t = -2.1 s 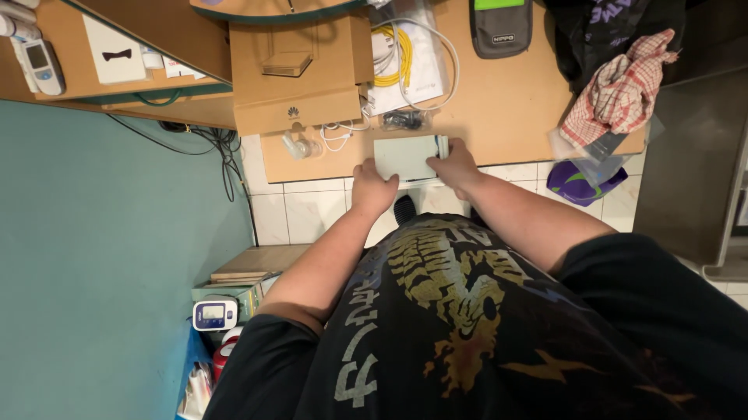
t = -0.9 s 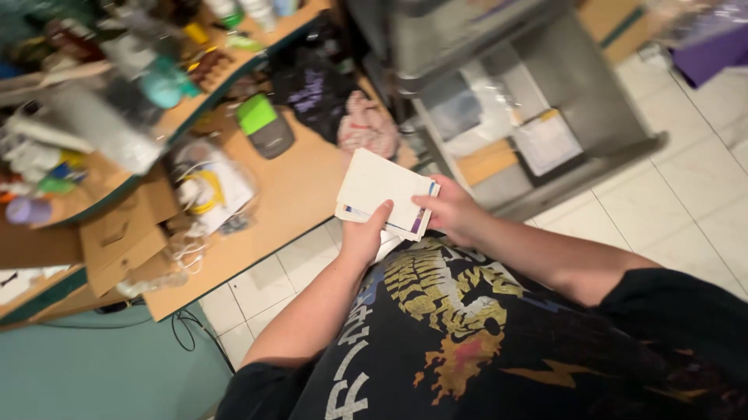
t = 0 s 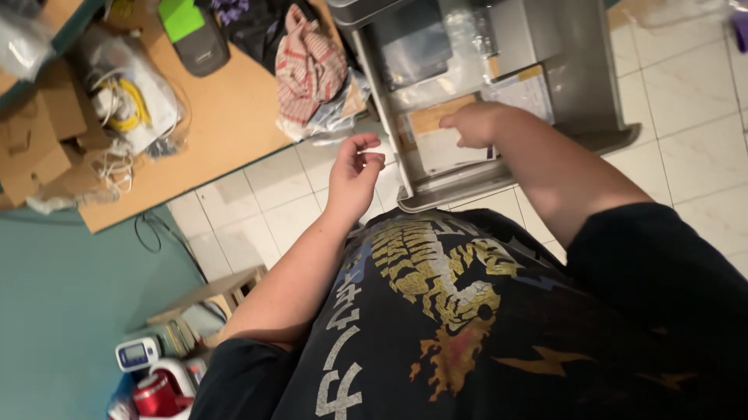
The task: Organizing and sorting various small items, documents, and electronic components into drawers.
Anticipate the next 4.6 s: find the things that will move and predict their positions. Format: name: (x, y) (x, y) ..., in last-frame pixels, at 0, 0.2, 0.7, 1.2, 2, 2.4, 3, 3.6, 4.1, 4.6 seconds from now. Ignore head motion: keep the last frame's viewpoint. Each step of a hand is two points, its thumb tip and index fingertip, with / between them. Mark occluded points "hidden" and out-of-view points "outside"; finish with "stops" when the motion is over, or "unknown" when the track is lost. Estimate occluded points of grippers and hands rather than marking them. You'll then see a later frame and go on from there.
black cable in small clear bag: (164, 146) (164, 146) (164, 146) (164, 146) (208, 196) (211, 230) (250, 202) (443, 147) (500, 122) (498, 112)
left hand: (378, 160)/(375, 138) (378, 163)/(377, 146) (361, 168)/(359, 152) (301, 198)/(298, 182) (217, 226)/(217, 213) (221, 238)/(217, 221) (202, 247)/(153, 224) (405, 198)/(402, 160) (408, 180)/(409, 161) (372, 186)/(369, 170)
right hand: (461, 146)/(441, 125) (449, 143)/(432, 127) (429, 140)/(431, 128) (314, 218)/(308, 206) (252, 232)/(251, 223) (257, 227)/(257, 217) (253, 184)/(223, 174) (433, 167)/(436, 142) (506, 140)/(495, 129) (493, 134)/(509, 117)

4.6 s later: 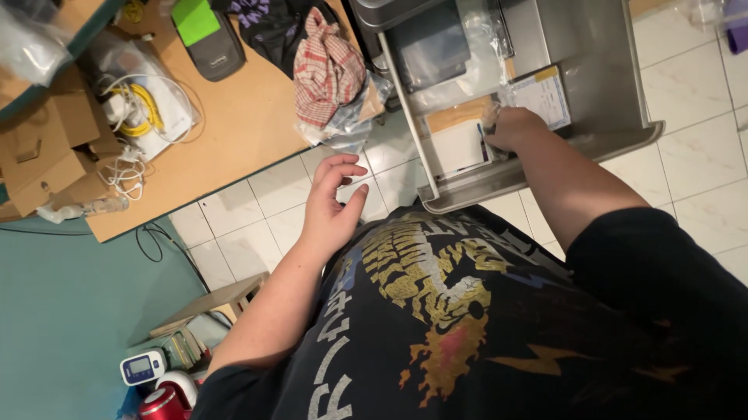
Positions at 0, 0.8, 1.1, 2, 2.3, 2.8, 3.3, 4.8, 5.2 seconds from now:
black cable in small clear bag: (491, 123) (528, 148) (528, 148) (528, 148) (528, 148) (528, 148) (528, 148) (528, 148) hidden
booklet in frosted plastic bag: (158, 105) (158, 105) (158, 105) (192, 114) (167, 102) (195, 127) (161, 173) (279, 87) (380, 93)
gray and green zip pouch: (207, 37) (207, 37) (207, 37) (207, 37) (207, 37) (207, 37) (207, 37) (319, 144) (453, 120)
left hand: (365, 189)/(362, 174) (226, 224)/(218, 203) (178, 235)/(165, 218) (161, 228)/(155, 216) (149, 229)/(143, 217) (175, 214)/(179, 201) (178, 203)/(185, 190) (301, 167)/(304, 141) (397, 153)/(402, 133)
right hand: (486, 143)/(502, 127) (265, 200)/(263, 192) (265, 185)/(263, 181) (231, 122)/(235, 111) (224, 106)/(220, 88) (257, 139)/(248, 113) (274, 113)/(279, 104) (361, 153)/(363, 139) (468, 131)/(478, 98)

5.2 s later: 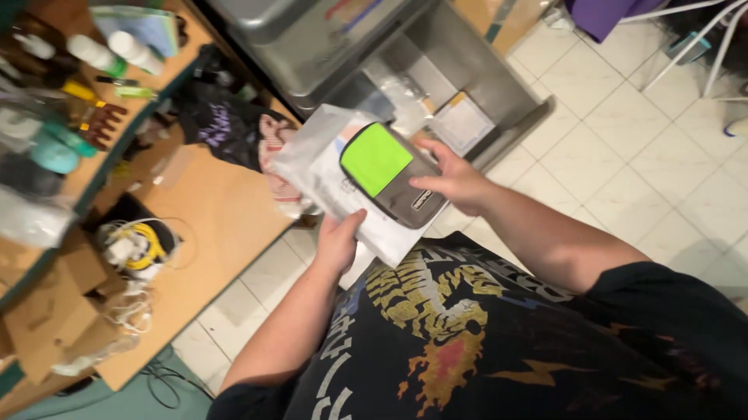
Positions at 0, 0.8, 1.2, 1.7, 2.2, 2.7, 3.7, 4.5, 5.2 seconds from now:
booklet in frosted plastic bag: (333, 169) (398, 114) (385, 143) (416, 133) stops
gray and green zip pouch: (393, 175) (444, 100) (420, 124) (421, 149) (403, 183) stops
black notebook with white cloud design: (138, 231) (138, 231) (138, 231) (138, 231) (138, 231) (138, 231) (138, 231) (181, 210) (202, 200)
left hand: (361, 214)/(360, 195) (352, 214)/(351, 194) (350, 220)/(348, 202) (352, 217)/(351, 200) (354, 219)/(352, 204) (299, 251)/(281, 227) (180, 339)/(171, 324) (160, 344)/(153, 331) (169, 342)/(160, 330)
right hand: (412, 179)/(412, 151) (462, 100)/(446, 87) (429, 116)/(418, 115) (423, 157)/(403, 141) (420, 160)/(408, 144) (323, 241)/(306, 231) (228, 249)/(225, 247) (193, 177)/(191, 205) (182, 243)/(185, 200)

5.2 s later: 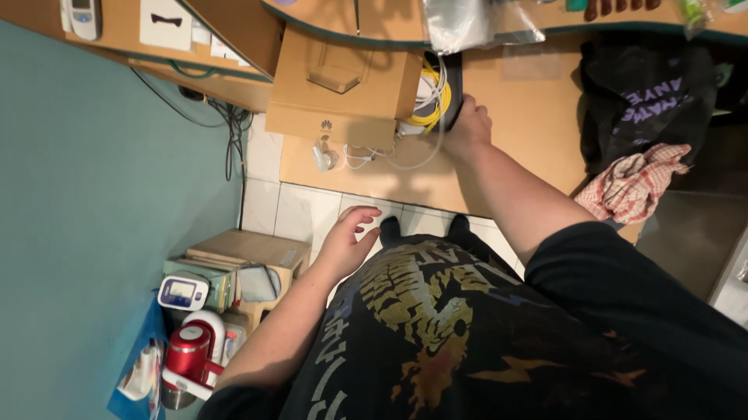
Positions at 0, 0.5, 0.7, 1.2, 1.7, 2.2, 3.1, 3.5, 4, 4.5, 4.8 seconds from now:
black notebook with white cloud design: (444, 91) (452, 97) (455, 108) (483, 169) (486, 170) (486, 170) (486, 170) (471, 177) (470, 182) (470, 180) (521, 171)
small empty clear plastic sleeve: (529, 62) (529, 62) (529, 62) (529, 62) (529, 62) (561, 78) (476, 21) (484, 61) (484, 61) (484, 61) hidden
left hand: (378, 233)/(379, 215) (386, 235)/(387, 218) (391, 240)/(394, 223) (438, 239)/(443, 222) (441, 237)/(443, 221) (426, 229)/(427, 214) (384, 247)/(387, 232) (391, 263)/(395, 246) (405, 275)/(408, 259) (433, 290)/(438, 273) (444, 294)/(450, 278)
right hand: (427, 134)/(467, 96) (443, 131)/(457, 93) (463, 153)/(473, 118) (509, 224)/(517, 195) (541, 133)/(535, 115) (537, 117)/(551, 97) (465, 65)/(469, 33) (468, 210)/(505, 199) (463, 233)/(501, 218) (500, 231)/(500, 220) (573, 252)/(580, 237)

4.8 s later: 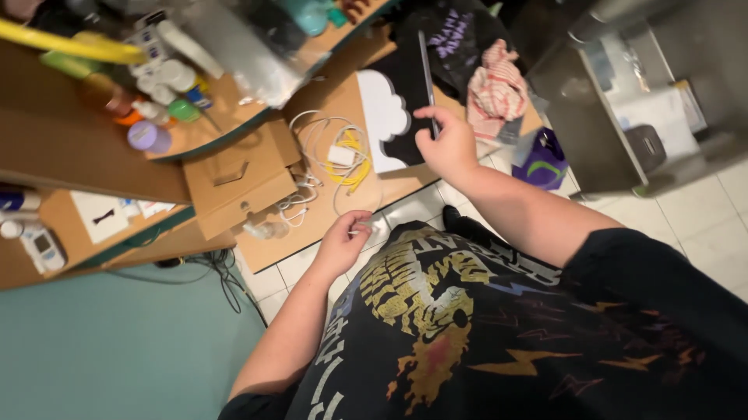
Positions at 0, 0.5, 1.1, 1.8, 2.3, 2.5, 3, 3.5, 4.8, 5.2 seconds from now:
black notebook with white cloud design: (395, 111) (438, 94) (547, 113) (549, 32) (544, 30) (632, 65) stops
red and white checked cloth: (497, 90) (497, 90) (497, 90) (497, 90) (497, 90) (497, 90) (497, 90) (496, 50) (391, 121) (391, 121)
clear plastic bags with dark parts: (510, 131) (510, 131) (510, 131) (510, 131) (510, 131) (510, 131) (510, 131) (510, 131) (521, 116) (531, 109)
left hand: (369, 231)/(369, 217) (428, 153)/(438, 142) (574, 117)/(559, 101) (520, 146)/(518, 136) (493, 161)/(489, 152) (504, 151)/(499, 142) (466, 138)/(463, 127) (391, 152)/(392, 143) (450, 168)/(453, 158) (464, 170)/(467, 159)
right hand: (423, 130)/(419, 116) (549, 113)/(540, 83) (654, 116)/(646, 66) (597, 19)/outside (575, 36)/(582, 12) (601, 29)/(603, 20) (486, 103)/(476, 64) (497, 66)/(492, 49) (529, 126)/(559, 116) (532, 121)/(582, 102)

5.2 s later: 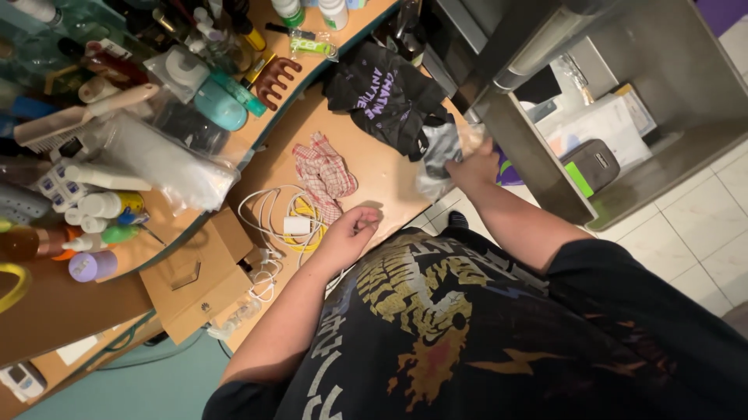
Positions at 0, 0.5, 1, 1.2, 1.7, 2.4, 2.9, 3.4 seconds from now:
clear plastic bags with dark parts: (445, 152) (457, 169) stops
left hand: (374, 228)/(378, 216) (414, 233)/(403, 177) (486, 228)/(476, 170) (486, 229)/(475, 168) (482, 232)/(470, 173) stops
right hand: (447, 163)/(491, 138) (456, 192)/(446, 179) (528, 197)/(507, 165) (537, 191)/(517, 161) (528, 195)/(511, 170) (529, 198)/(510, 174) (524, 200)/(504, 176) (526, 202)/(504, 179)

